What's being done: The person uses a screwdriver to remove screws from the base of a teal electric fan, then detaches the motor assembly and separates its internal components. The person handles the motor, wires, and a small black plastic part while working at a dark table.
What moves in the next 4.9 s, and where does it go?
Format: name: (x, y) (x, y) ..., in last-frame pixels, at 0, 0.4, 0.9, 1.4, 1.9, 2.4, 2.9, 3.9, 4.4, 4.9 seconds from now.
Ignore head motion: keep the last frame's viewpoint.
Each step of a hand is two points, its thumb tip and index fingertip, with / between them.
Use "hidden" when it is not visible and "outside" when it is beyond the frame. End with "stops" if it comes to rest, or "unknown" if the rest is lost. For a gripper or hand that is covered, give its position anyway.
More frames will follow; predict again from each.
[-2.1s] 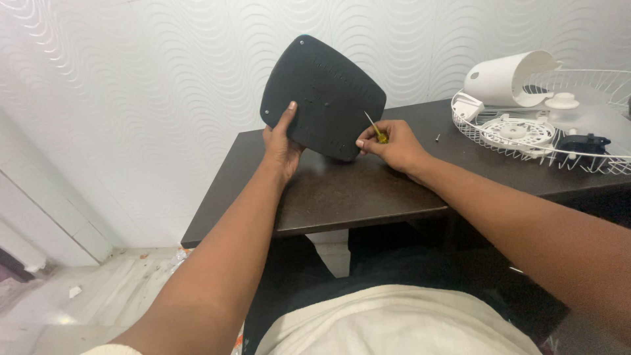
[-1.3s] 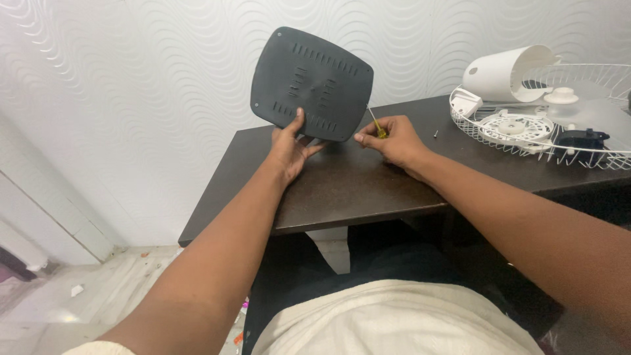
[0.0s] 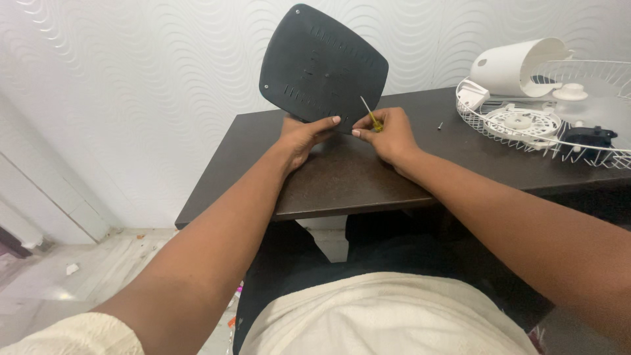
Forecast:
teal fan base with black underside: (323, 69) (331, 70) (323, 70) (304, 68) (308, 69) stops
yellow screwdriver: (375, 121) (369, 122) (377, 116) (377, 127) (378, 125) (378, 124) (373, 126) (368, 130) stops
small silver screw: (353, 126) (353, 128) (354, 129) (342, 123) (344, 125) (345, 125) (345, 128) (343, 130) stops
left hand: (337, 119)/(320, 107) (342, 125)/(332, 111) (341, 120)/(328, 111) (329, 115)/(296, 102) stops
right hand: (354, 134)/(357, 131) (356, 139)/(362, 136) (361, 125)/(376, 110) (364, 126)/(370, 124) (365, 123)/(371, 123) (366, 122)/(371, 124) (363, 129)/(373, 124) (359, 131)/(372, 123) stops

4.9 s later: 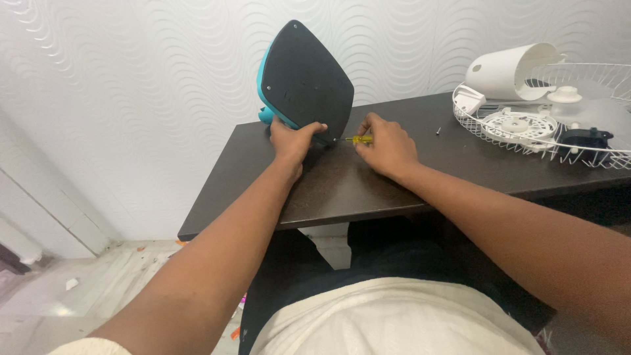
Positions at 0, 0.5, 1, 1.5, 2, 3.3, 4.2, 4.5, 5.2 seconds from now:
yellow screwdriver: (361, 139) (360, 140) (359, 143) (354, 145) (355, 138) (353, 140) (380, 156) stops
small silver screw: (334, 140) (333, 141) (334, 143) (331, 143) (332, 144) (332, 148) (317, 146) (316, 145) (311, 143)
small silver screw: (439, 131) (439, 131) (439, 131) (439, 131) (439, 131) (439, 131) (439, 131) (419, 127) (382, 119)
left hand: (324, 126)/(295, 111) (322, 125)/(292, 112) (323, 113)/(291, 106) (321, 114)/(296, 114) (325, 116)/(301, 115) (326, 118)/(310, 118) (314, 107)/(303, 111) (312, 107)/(301, 111) (287, 94)/(287, 105)
right hand: (354, 144)/(365, 133) (352, 145)/(366, 138) (348, 146)/(361, 142) (353, 151)/(358, 142) (347, 143)/(360, 142) (346, 148)/(348, 144) (442, 124)/(431, 115) (433, 130)/(428, 128) (384, 121)/(381, 116)

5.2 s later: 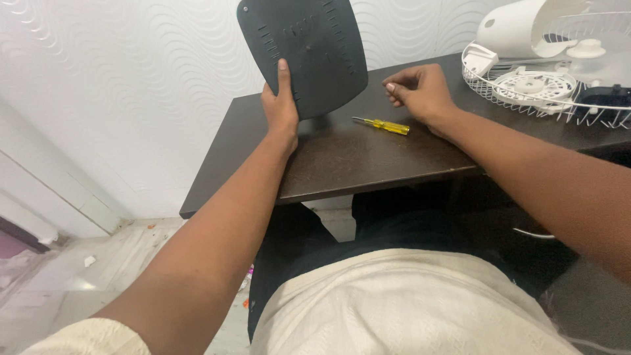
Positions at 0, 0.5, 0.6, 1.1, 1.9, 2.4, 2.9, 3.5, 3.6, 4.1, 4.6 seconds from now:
teal fan base with black underside: (307, 53) (316, 51) (317, 53) (321, 51) (324, 52) (327, 53) (329, 54) (329, 51) (327, 49) (309, 48) (314, 52)
yellow screwdriver: (385, 125) (385, 125) (385, 125) (385, 125) (385, 125) (385, 125) (385, 125) (385, 125) (385, 125) (379, 85) (392, 92)
small silver screw: (385, 85) (377, 86) (377, 85) (377, 88) (377, 91) (378, 92) (378, 91) (377, 92) (377, 93) (358, 88) (359, 95)
left hand: (282, 61)/(283, 74) (300, 65)/(293, 73) (299, 64)/(295, 69) (301, 67)/(299, 74) (306, 67)/(295, 76) (308, 68)/(297, 76) (310, 68)/(296, 77) (310, 67)/(303, 70) (307, 68)/(298, 74) (298, 67)/(269, 80) (304, 69)/(277, 80)
right hand: (388, 87)/(384, 82) (381, 87)/(387, 83) (381, 88)/(387, 84) (380, 93)/(382, 90) (382, 93)/(383, 89) (380, 95)/(380, 88) (382, 95)/(382, 87) (376, 92)/(394, 93) (374, 85)/(395, 93) (382, 88)/(385, 90) (383, 96)/(385, 88)

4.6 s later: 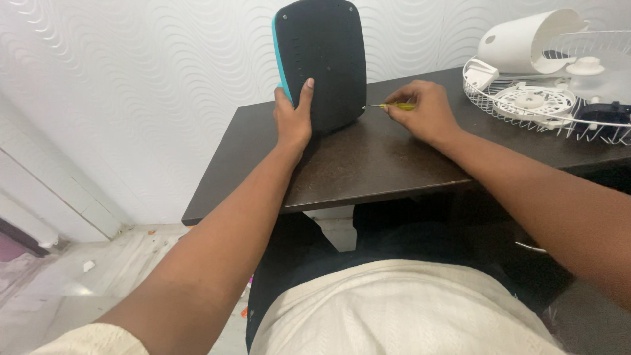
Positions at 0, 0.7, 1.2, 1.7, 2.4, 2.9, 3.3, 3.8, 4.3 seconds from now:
yellow screwdriver: (396, 106) (395, 107) (384, 113) (382, 112) (389, 113) stops
left hand: (311, 81)/(284, 90) (313, 80)/(282, 90) (315, 84)/(298, 97) (315, 80)/(298, 94) (314, 82)/(298, 97) (313, 82)/(296, 100) (314, 81)/(299, 99) (315, 83)/(299, 97) (324, 84)/(301, 97)
right hand: (388, 109)/(389, 101) (386, 106)/(392, 103) (382, 113)/(389, 109) (384, 113)/(396, 114) (384, 118)/(395, 111) (385, 116)/(394, 111) (386, 115)/(394, 108) (383, 115)/(390, 109) (383, 115)/(388, 108)

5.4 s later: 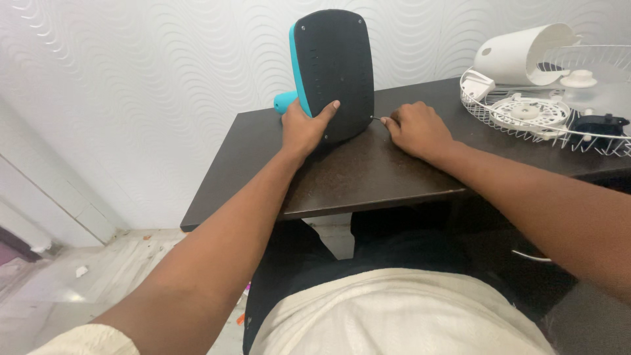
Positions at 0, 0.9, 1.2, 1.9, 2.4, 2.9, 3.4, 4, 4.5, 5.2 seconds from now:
teal fan base with black underside: (331, 76) (331, 80) (329, 77) (330, 89) (330, 92) (336, 95) (336, 95) (336, 95) (336, 95) (329, 99)
yellow screwdriver: (383, 119) (384, 117) (391, 126) (407, 121) (409, 119) (421, 129) stops
grey metal fan motor: hidden hidden hidden hidden hidden outside outside outside (443, 76) (366, 145)
left hand: (336, 104)/(320, 101) (336, 112)/(315, 103) (335, 103)/(315, 92) (309, 123)/(321, 93) (311, 136)/(318, 99) (315, 119)/(314, 94) (327, 116)/(330, 99) (327, 117)/(330, 99) (337, 90)/(310, 49) (322, 102)/(293, 91)
right hand: (384, 121)/(396, 129) (383, 115)/(392, 114) (389, 127)/(398, 123) (409, 130)/(414, 121) (412, 120)/(420, 110) (560, 69)/(570, 64) (615, 76)/outside (609, 70)/outside (437, 100)/(440, 31) (362, 167)/(351, 115)

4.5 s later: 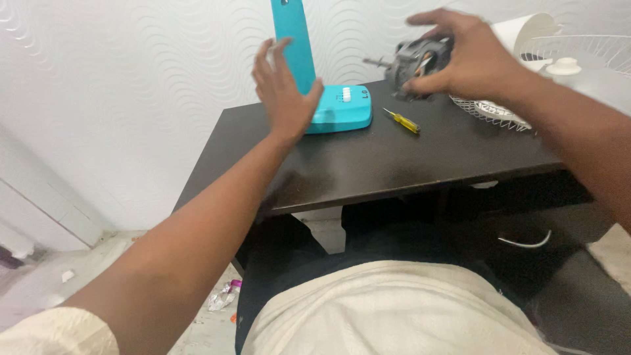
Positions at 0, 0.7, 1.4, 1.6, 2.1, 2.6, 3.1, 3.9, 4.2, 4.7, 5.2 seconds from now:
teal fan base with black underside: (319, 92) (308, 94) (301, 86) stops
grey metal fan motor: (417, 68) (344, 139) (351, 130) (351, 131) (345, 111) (334, 104) (324, 103) (313, 103) (314, 106) (320, 115) (312, 107)
small black plastic gearbox: (564, 115) (564, 115) (564, 115) (564, 115) (564, 115) (559, 113) (508, 54) (357, 106) (363, 101) (371, 92) (369, 92)
left hand: (316, 85)/(287, 44) (303, 98)/(274, 88) (358, 164)/(358, 91) (356, 164)/(356, 91) (357, 138)/(338, 98) (344, 120)/(329, 92) (322, 97)/(321, 92) (299, 84)/(316, 103) (297, 83)/(320, 106) (309, 91)/(325, 116) (294, 82)/(325, 111)
right hand: (413, 93)/(414, 24) (343, 161)/(330, 109) (364, 149)/(364, 108) (364, 145)/(364, 109) (400, 97)/(400, 86) (548, 120)/(552, 102) (502, 57)/(511, 37) (364, 97)/(360, 91) (371, 85)/(363, 89) (383, 89)/(369, 81) (385, 82)/(369, 80)

